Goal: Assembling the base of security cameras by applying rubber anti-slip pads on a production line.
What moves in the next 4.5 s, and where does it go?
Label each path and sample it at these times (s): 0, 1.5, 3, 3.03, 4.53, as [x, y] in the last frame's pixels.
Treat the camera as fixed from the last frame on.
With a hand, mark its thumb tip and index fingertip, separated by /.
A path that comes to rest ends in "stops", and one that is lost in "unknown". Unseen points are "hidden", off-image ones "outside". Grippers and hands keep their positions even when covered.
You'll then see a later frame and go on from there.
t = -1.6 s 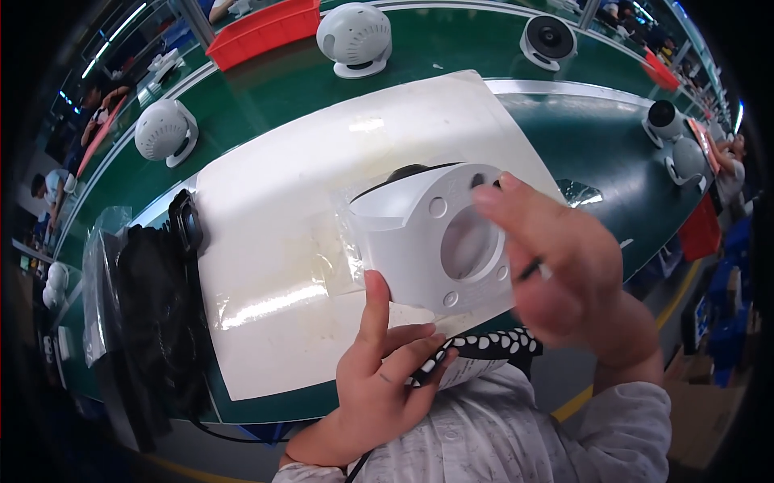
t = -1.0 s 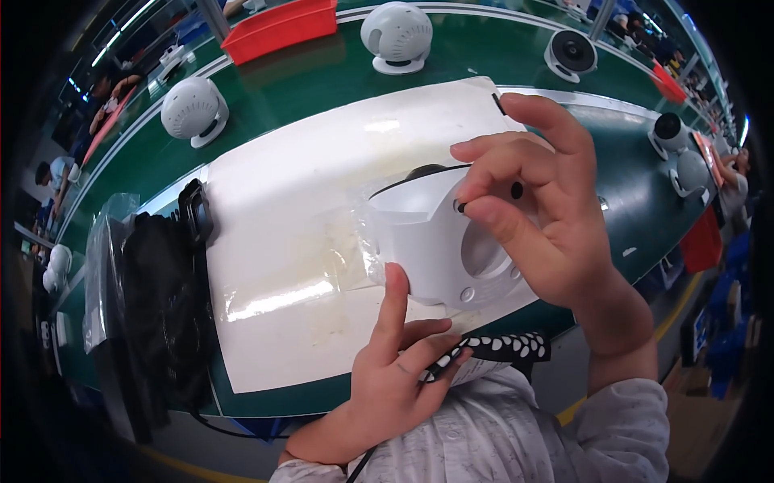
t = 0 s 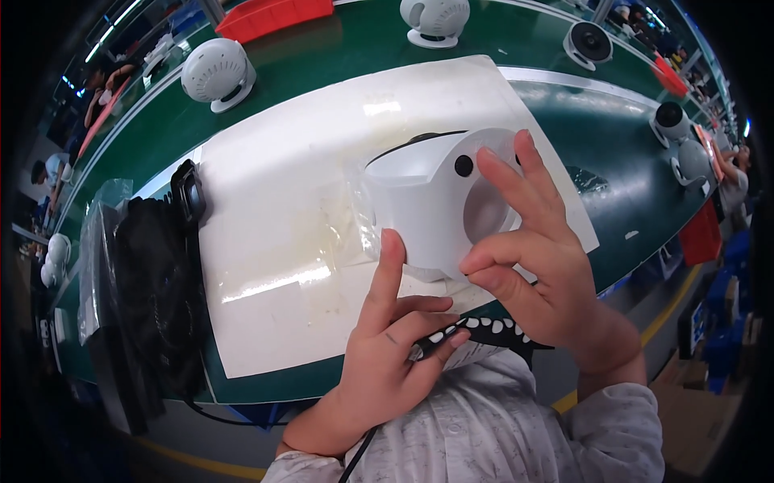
white round camera: [443, 205] [484, 202] [474, 15] stops
white round camera: [435, 17] [435, 17] [528, 24] [529, 25] [435, 191]
black rubber pad sheet with white dots: [481, 331] [496, 322] [467, 358] [467, 354] [415, 318]
left hand: [460, 334]/[449, 319] [466, 326]/[436, 325] [431, 375]/[420, 358] [429, 372]/[418, 355] [403, 333]/[393, 312]
right hand: [479, 272]/[480, 264] [528, 257]/[532, 237] [507, 56]/[512, 50] [507, 56]/[512, 49] [444, 320]/[448, 290]

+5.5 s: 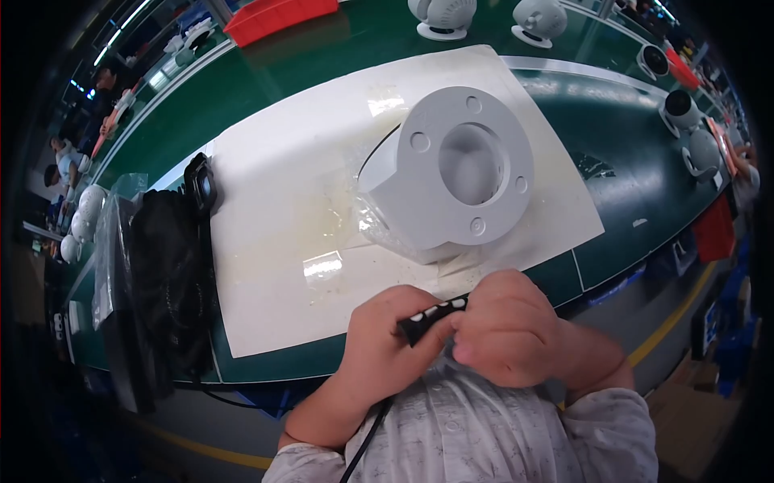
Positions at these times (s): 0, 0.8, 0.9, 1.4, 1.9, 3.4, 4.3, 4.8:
white round camera: [447, 173] [447, 173] [447, 173] [455, 190] [457, 189] [455, 184] [458, 179] [427, 211]
black rubber pad sheet with white dots: [438, 315] [457, 330] [476, 317] [500, 303] [503, 306] [504, 306] [505, 300] [463, 336]
small black rubber pad: hidden hidden hidden [484, 75] [476, 81] [433, 158] stops
small black rubber pad: hidden hidden hidden [530, 7] [524, 40] [531, 198] [542, 200] [548, 201]
left hand: [450, 325]/[441, 312] [467, 336]/[458, 322] [468, 330]/[456, 316] [464, 317]/[451, 304] [469, 321]/[452, 314] [470, 318]/[453, 310] [465, 309]/[452, 292] [412, 337]/[392, 325]
right hand: [465, 343]/[453, 341] [488, 356]/[492, 335] [532, 297]/[573, 272] [513, 119]/outside [513, 123]/[499, 35] [542, 206]/[542, 196] [526, 188]/[514, 139] [567, 62]/[571, 56]

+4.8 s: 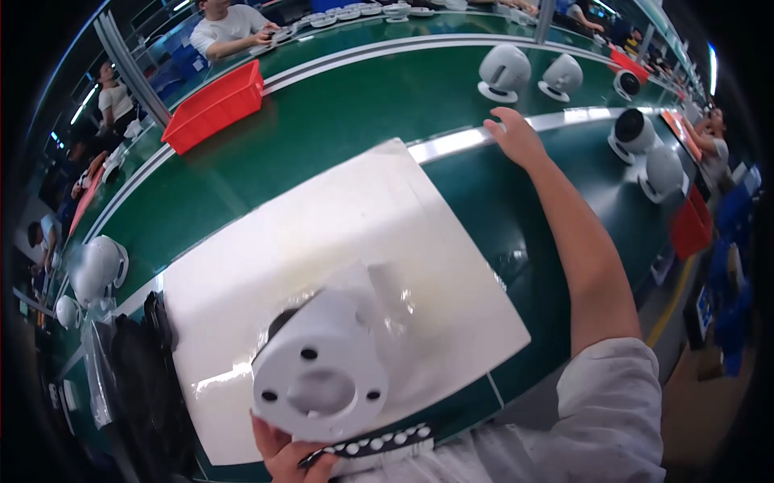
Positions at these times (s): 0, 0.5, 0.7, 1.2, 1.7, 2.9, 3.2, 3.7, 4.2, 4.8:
white round camera: [321, 360] [333, 366] [337, 360] [332, 359] [332, 359] [334, 356] [339, 348] [170, 289] [176, 327] [160, 345]
white round camera: [503, 70] [529, 78] [527, 109] [513, 158] stops
white round camera: [99, 262] [99, 262] [99, 262] [99, 262] [99, 262] [99, 262] [99, 262] [99, 262] [99, 262] [167, 188]
black rubber pad sheet with white dots: [373, 447] [402, 440] [394, 443] [377, 440] [377, 469] [395, 438] [411, 436] outside outside [293, 479]
left hand: [326, 452]/[313, 441] [356, 452]/[339, 436] [359, 451]/[346, 440] [363, 447]/[349, 434] [361, 476]/[357, 466] [375, 437]/[362, 431] [372, 434]/[358, 430] outside/[299, 481] outside/[265, 474] [274, 475]/[267, 465]
right hand: [488, 123]/[495, 113] [517, 108]/[514, 99] [517, 150]/[512, 136] [480, 410]/[477, 359] [389, 479]/[377, 457] [401, 414]/[391, 400] [408, 377]/[394, 326] [210, 348]/[196, 342] [232, 391]/[229, 384] [201, 224]/[202, 204]

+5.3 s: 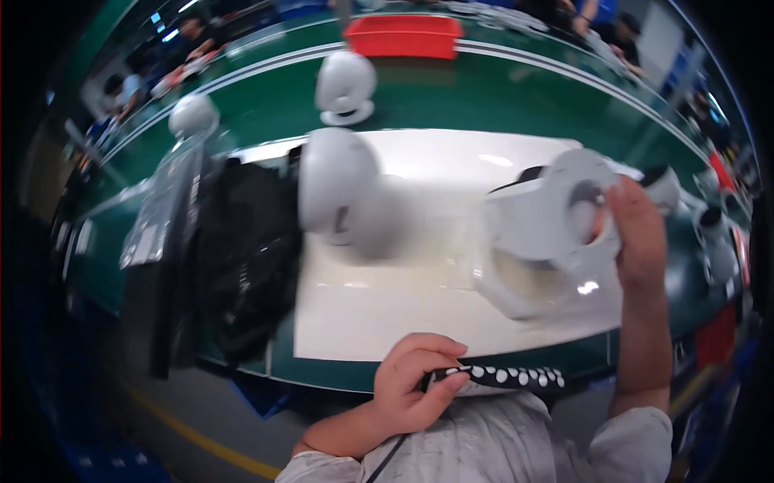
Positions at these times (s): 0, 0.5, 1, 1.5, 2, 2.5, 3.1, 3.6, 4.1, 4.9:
white round camera: [550, 211] [562, 262] stops
black rubber pad sheet with white dots: [498, 378] [529, 356] [532, 359] [528, 355] [569, 450] [516, 377] [526, 400] [515, 366] [531, 369] [556, 354]
small black rubber pad: hidden hidden hidden hidden hidden hidden hidden [535, 364] [590, 377] [651, 162]
left hand: [462, 375]/[457, 364] [502, 354]/[496, 342] [513, 367]/[509, 351] [509, 368]/[505, 347] outside/[522, 392] [474, 425]/[462, 398] [503, 410]/[508, 392] [502, 379]/[507, 362] [516, 381]/[520, 362] [529, 374]/[541, 358]
right hand: [612, 186]/[595, 184] [546, 383]/[568, 347] [571, 371]/[589, 320] [579, 347]/[594, 327] [576, 473]/[554, 452] [555, 475]/[600, 428] [550, 417]/[551, 384] [549, 368]/[556, 356] [549, 388]/[567, 370] [616, 238]/[656, 174]

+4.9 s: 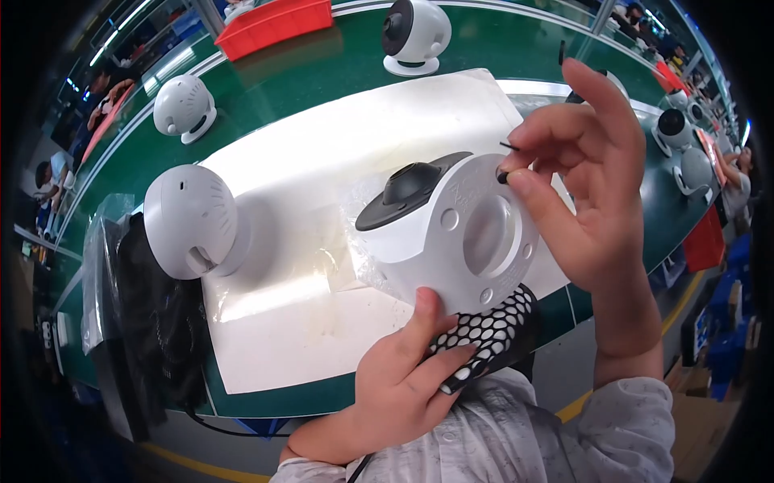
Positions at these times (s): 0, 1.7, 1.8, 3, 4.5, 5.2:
white round camera: [447, 229] [450, 227] [451, 228] [435, 248] [432, 236] [429, 236]
white round camera: [415, 34] [415, 34] [415, 34] [521, 37] [570, 108] [570, 108]
black rubber pad sheet with white dots: [490, 338] [487, 330] [488, 331] [467, 350] [428, 386] [439, 346]
small black rubber pad: [503, 178] [487, 167] stops
small black rubber pad: [509, 146] [428, 211] stops
small black rubber pad: [562, 53] [527, 254] [525, 256] [513, 259] [513, 259] hidden
left hand: [461, 367]/[466, 351] [458, 357]/[455, 342] [457, 358]/[454, 343] [430, 378]/[422, 369] [427, 378]/[434, 365] [429, 359]/[426, 343]
right hand: [526, 179]/[565, 61] [534, 252]/[535, 245] [532, 252]/[533, 246] [492, 72]/[501, 67] [456, 384]/[457, 378] [474, 339]/[475, 299]

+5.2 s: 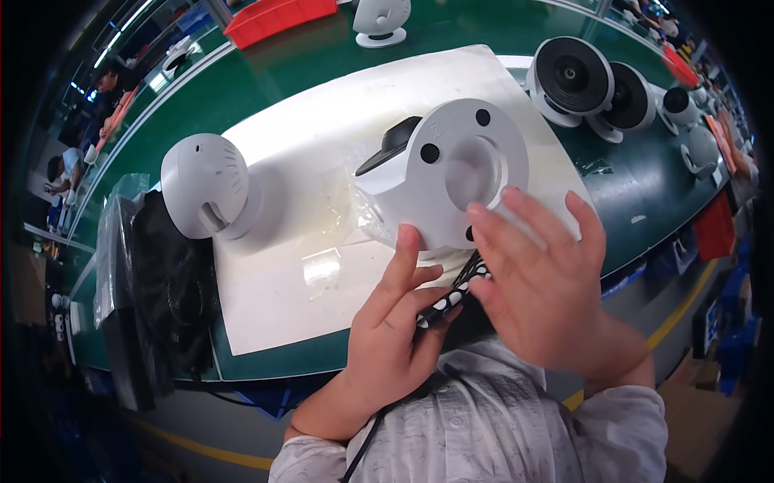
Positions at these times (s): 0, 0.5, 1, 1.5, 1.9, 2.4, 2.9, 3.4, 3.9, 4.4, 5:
white round camera: [443, 173] [413, 121] [333, 27] [370, 18] stops
white round camera: [381, 17] [381, 17] [381, 17] outside [397, 98] [437, 171] [437, 171] [437, 171] [437, 171] [448, 180] [452, 194]
black rubber pad sheet with white dots: [455, 296] [419, 308] [388, 314] [416, 323] [407, 328] [439, 334] [432, 312] [432, 306] [432, 311] [487, 294] [484, 300]
small black rubber pad: hidden hidden hidden hidden hidden hidden hidden [491, 284] [518, 355] [498, 11] hidden
small black rubber pad: hidden hidden hidden hidden hidden hidden hidden hidden [473, 305] [474, 62] hidden
left hand: [445, 310]/[442, 291] [362, 346]/[346, 331] [346, 352]/[337, 330] [379, 369]/[368, 348] [365, 363]/[366, 345] [405, 359]/[395, 343] [392, 324]/[374, 312] [402, 330]/[386, 316] [408, 338]/[394, 326] [442, 323]/[447, 301] [442, 331]/[451, 306]
right hand: [490, 282]/[489, 242] [448, 140]/[437, 112] [341, 82]/[348, 84] [431, 37]/[436, 26] [477, 49]/[459, 62] [499, 348]/[505, 292] [503, 310]/[511, 266] [494, 303]/[496, 281] [476, 335]/[489, 324] [507, 113]/[502, 2] [490, 153]/[485, 8]

